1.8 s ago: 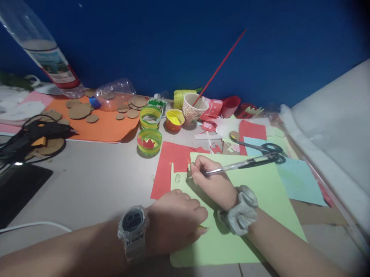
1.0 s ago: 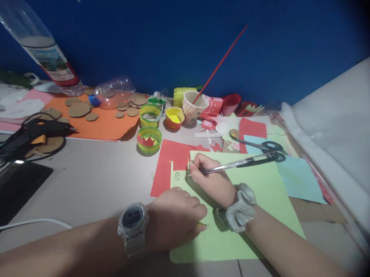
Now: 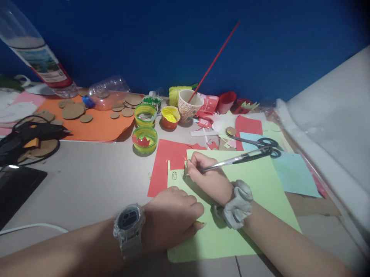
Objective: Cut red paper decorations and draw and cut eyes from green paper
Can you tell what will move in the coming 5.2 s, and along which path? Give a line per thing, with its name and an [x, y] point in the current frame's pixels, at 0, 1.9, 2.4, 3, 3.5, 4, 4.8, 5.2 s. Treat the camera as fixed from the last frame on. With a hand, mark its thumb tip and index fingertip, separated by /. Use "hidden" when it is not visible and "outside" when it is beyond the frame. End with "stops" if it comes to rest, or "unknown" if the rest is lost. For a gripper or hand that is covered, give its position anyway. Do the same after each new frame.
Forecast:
black and clear gel pen: [228, 162] hidden [217, 181] [219, 167] [226, 176] [222, 169] [221, 166] [221, 166]
left hand: [200, 224]/[189, 220] [201, 234]/[191, 224] [203, 234]/[194, 220] [201, 224]/[191, 214] stops

